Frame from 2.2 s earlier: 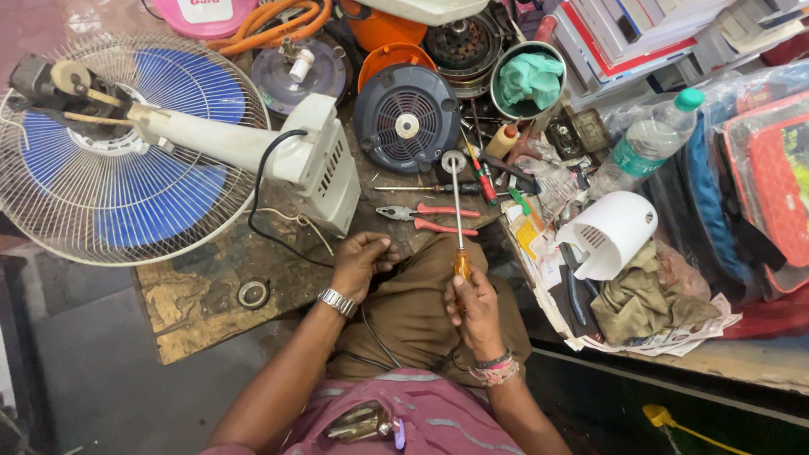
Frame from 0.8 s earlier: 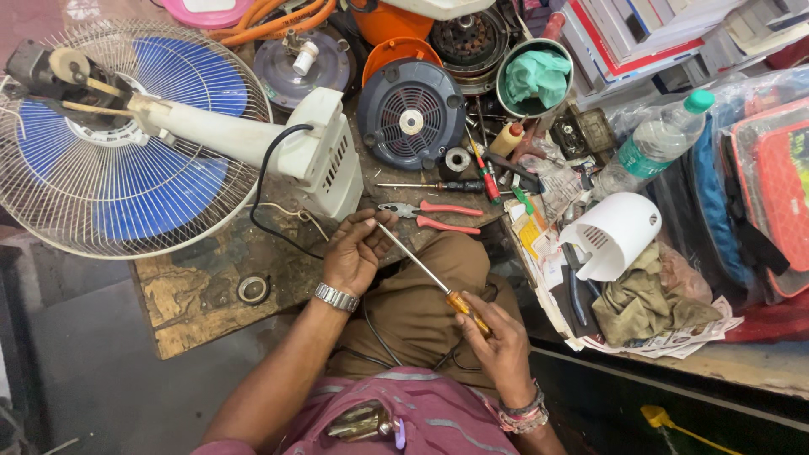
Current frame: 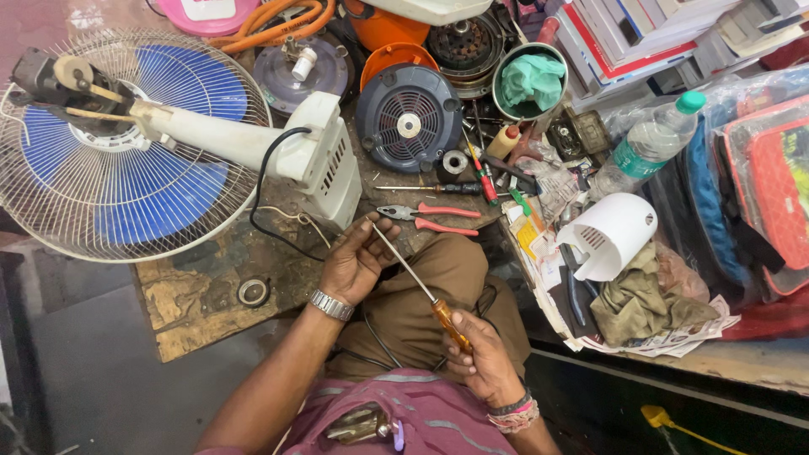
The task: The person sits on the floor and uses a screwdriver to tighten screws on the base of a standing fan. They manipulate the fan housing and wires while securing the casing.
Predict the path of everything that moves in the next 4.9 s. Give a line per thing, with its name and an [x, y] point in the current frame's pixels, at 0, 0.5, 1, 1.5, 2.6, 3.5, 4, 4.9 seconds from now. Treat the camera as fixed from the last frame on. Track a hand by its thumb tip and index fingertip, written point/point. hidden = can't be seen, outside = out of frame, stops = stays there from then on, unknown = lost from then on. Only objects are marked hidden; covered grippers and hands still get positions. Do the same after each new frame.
amber-handled long screwdriver: [423, 289] [423, 290] [433, 277] [437, 278] [477, 268] [409, 254] [409, 227] [415, 233]
left hand: [363, 228]/[373, 218] [363, 231]/[372, 221] [375, 240]/[385, 234] [387, 217]/[397, 219] [392, 266]/[391, 258] [348, 227]/[320, 209] [352, 223]/[322, 207] [352, 223]/[322, 202]
right hand: [460, 316]/[447, 319] [456, 317]/[443, 318] [467, 307]/[456, 307] [460, 310]/[454, 301] [497, 305]/[489, 296] [437, 274]/[437, 260] [436, 238]/[439, 219] [438, 242]/[447, 229]

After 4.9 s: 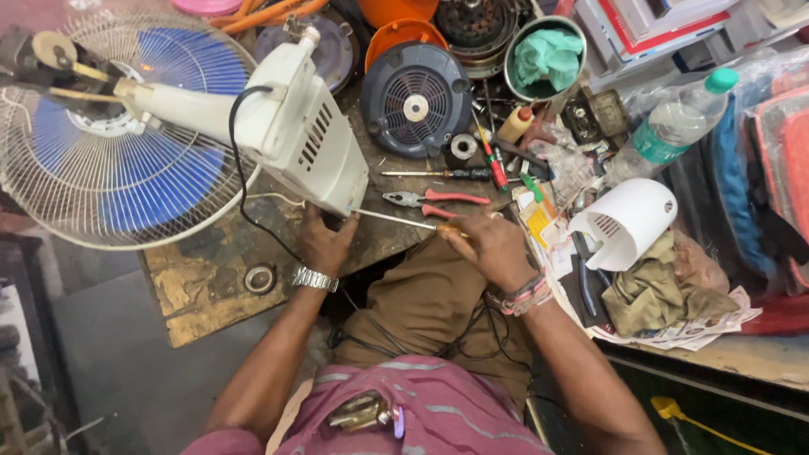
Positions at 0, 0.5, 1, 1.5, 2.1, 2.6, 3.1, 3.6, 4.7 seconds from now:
white table fan with blue blades: [178, 121] [182, 125] [186, 124] stops
right hand: [444, 235]/[454, 221] [440, 247]/[445, 234] [440, 240]/[448, 231] [446, 253]/[447, 231] [443, 248]/[439, 246] [445, 256]/[445, 238] [445, 244]/[449, 226] [451, 245]/[462, 226] [450, 236]/[452, 247]

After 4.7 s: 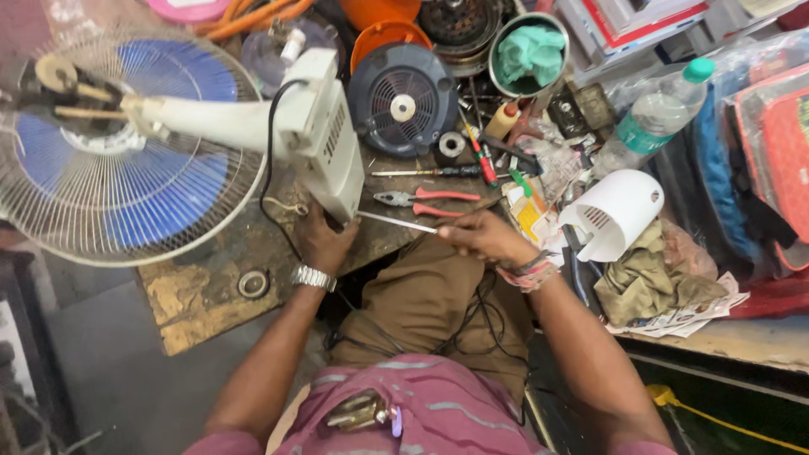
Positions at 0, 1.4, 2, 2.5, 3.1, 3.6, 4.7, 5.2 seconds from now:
amber-handled long screwdriver: [423, 229] [476, 151] stops
white table fan with blue blades: [181, 129] [187, 137] [192, 141] [182, 135] [180, 123] [190, 125] [168, 122] [175, 128]
off-white plastic fan base cover: outside outside outside [415, 151] [350, 147] [349, 146] [424, 192] [389, 173]
left hand: [357, 220]/[330, 198] [361, 227]/[333, 211] [364, 231]/[336, 213] [358, 241]/[307, 210] [343, 209]/[305, 191] [273, 144]/[294, 125] [255, 147]/[278, 125] [268, 160]/[282, 136]
right hand: [444, 233]/[447, 244] [475, 31]/[463, 47] [461, 13]/[450, 11] [461, 256]/[449, 236] [381, 215]/[398, 158] [366, 216]/[391, 121] [457, 182]/[424, 160] [395, 213]/[401, 155]

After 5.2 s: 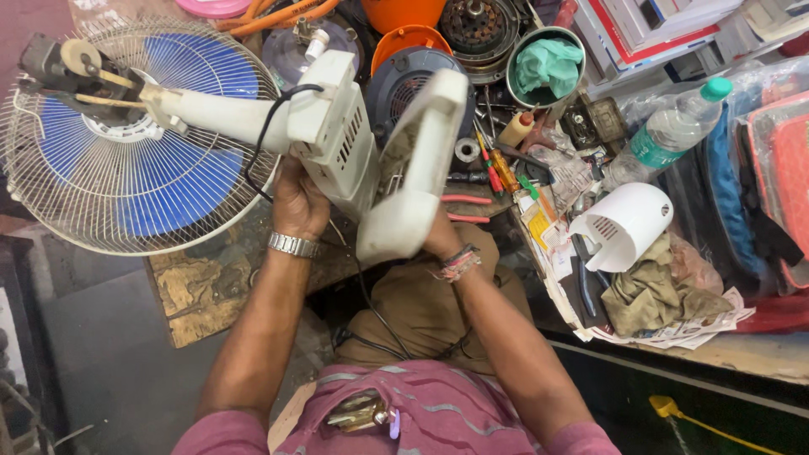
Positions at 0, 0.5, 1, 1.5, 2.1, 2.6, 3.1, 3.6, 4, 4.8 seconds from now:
off-white plastic fan base cover: [412, 171] [359, 164] [363, 162] [359, 163] [359, 163] [360, 158] [358, 161] [360, 154] [365, 162] [364, 160]
left hand: [291, 155]/[304, 133] [294, 170]/[317, 148] [275, 139]/[306, 127] [283, 137]/[309, 127] [278, 138]/[310, 133] [276, 136]/[310, 127] [294, 181]/[284, 163] [351, 206]/[285, 135] [298, 175]/[265, 147] [337, 138]/[331, 93]
right hand: [413, 211]/[419, 155] [357, 229]/[391, 141] [356, 227]/[391, 141] [353, 222]/[389, 131] [354, 225]/[388, 136] [358, 224]/[390, 136] [367, 216]/[399, 122] [348, 215]/[391, 115] [355, 210]/[394, 114] [360, 212]/[398, 110]

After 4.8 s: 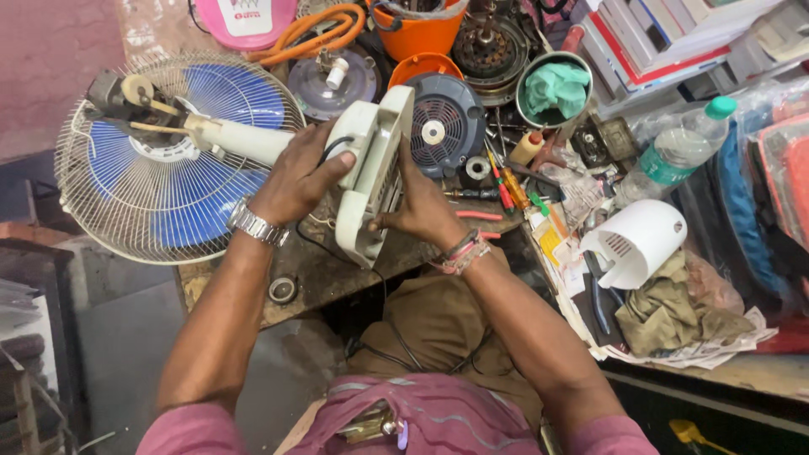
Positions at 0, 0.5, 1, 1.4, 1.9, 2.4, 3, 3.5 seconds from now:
off-white plastic fan base cover: [377, 177] [378, 192] [378, 197] [367, 174] [356, 183] [357, 191] [360, 190] [379, 144]
left hand: [351, 156]/[347, 115] [377, 209]/[316, 139] [365, 189]/[321, 131] [329, 221]/[344, 214] [331, 208]/[348, 201] [335, 203]/[357, 195] [369, 275]/[356, 257] [389, 231]/[365, 210]
right hand: [372, 226]/[410, 129] [392, 135]/[325, 90] [389, 154]/[358, 96] [386, 230]/[395, 219] [389, 235]/[389, 222] [388, 239]/[388, 215] [414, 282]/[410, 262] [442, 311]/[437, 296]

